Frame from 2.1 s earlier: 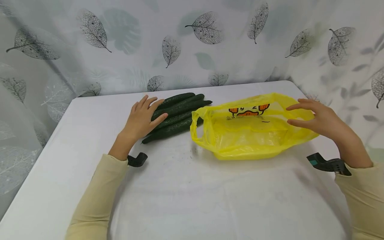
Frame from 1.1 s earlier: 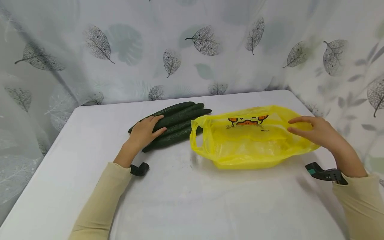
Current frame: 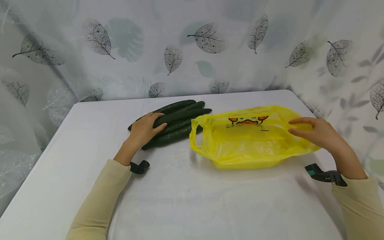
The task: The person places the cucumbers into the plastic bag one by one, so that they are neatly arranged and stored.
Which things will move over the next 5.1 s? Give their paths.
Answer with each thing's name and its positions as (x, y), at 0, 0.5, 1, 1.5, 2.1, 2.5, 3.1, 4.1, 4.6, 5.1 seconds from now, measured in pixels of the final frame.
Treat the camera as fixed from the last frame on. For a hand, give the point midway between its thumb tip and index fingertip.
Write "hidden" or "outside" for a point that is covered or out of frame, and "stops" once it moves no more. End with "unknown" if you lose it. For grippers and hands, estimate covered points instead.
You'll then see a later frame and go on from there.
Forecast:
long dark green cucumber: (176, 117) (176, 117) (175, 115) (173, 108) (178, 103) (183, 102) (196, 103) (223, 113) (236, 119) (241, 126)
left hand: (167, 120) (168, 121) (167, 117) (164, 112) (168, 107) (171, 106) (182, 108) (209, 114) (224, 120) (234, 126)

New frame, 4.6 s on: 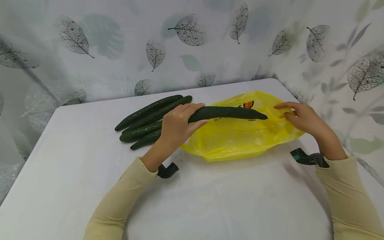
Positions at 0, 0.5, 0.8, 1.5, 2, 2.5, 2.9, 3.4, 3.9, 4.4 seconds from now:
long dark green cucumber: (220, 111) (225, 118) (231, 120) (238, 126) (239, 132) (238, 136) (238, 137) (238, 140) stops
left hand: (208, 113) (219, 119) (225, 120) (234, 126) (231, 133) (229, 137) (228, 138) (227, 144) (224, 145) (224, 141)

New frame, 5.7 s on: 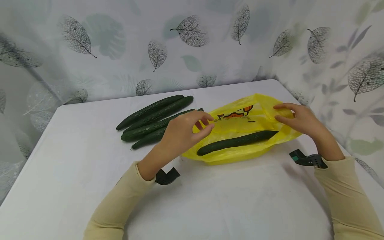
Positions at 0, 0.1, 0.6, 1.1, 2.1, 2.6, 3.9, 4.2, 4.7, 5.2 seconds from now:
dark green cucumber with tapered end: (163, 133) (163, 133) (163, 133) (163, 133) (163, 133) (168, 129) (167, 130) (167, 131) (168, 131) (168, 127)
left hand: (214, 125) (210, 122) (191, 115) (183, 116) (182, 125) (182, 127) (185, 128) (185, 127) (185, 125) (184, 120)

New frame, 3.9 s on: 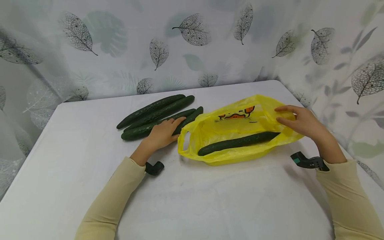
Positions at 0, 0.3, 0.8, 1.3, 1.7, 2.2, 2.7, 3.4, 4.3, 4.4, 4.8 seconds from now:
dark green cucumber with tapered end: (169, 130) (169, 131) (169, 131) (170, 126) (171, 123) (175, 118) (179, 115) (194, 119) (213, 126) (215, 127) (223, 130)
left hand: (186, 127) (186, 127) (186, 125) (185, 120) (186, 118) (187, 113) (190, 110) (206, 115) (229, 124) (231, 125) (240, 129)

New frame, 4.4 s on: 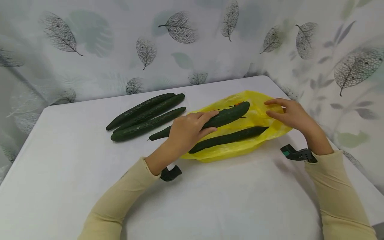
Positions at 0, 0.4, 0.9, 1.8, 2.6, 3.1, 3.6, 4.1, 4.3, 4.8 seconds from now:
dark green cucumber with tapered end: (202, 124) (209, 127) (214, 129) (225, 128) (227, 126) (221, 129) stops
left hand: (219, 122) (228, 125) (233, 127) (241, 127) (244, 125) (237, 125) (226, 128) (215, 129) (212, 130) (204, 127)

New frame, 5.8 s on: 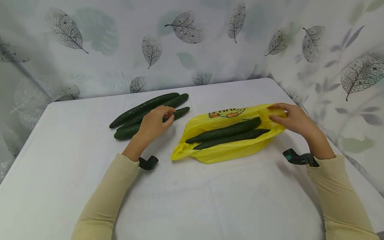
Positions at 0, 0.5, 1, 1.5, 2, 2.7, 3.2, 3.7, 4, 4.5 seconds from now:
straight dark green cucumber: (152, 124) (152, 124) (153, 124) (153, 122) (160, 118) (177, 117) (190, 119) (204, 125) (214, 129) (223, 130)
left hand: (176, 114) (170, 115) (166, 120) (167, 118) (173, 114) (190, 115) (202, 120) (216, 126) (227, 130) (236, 132)

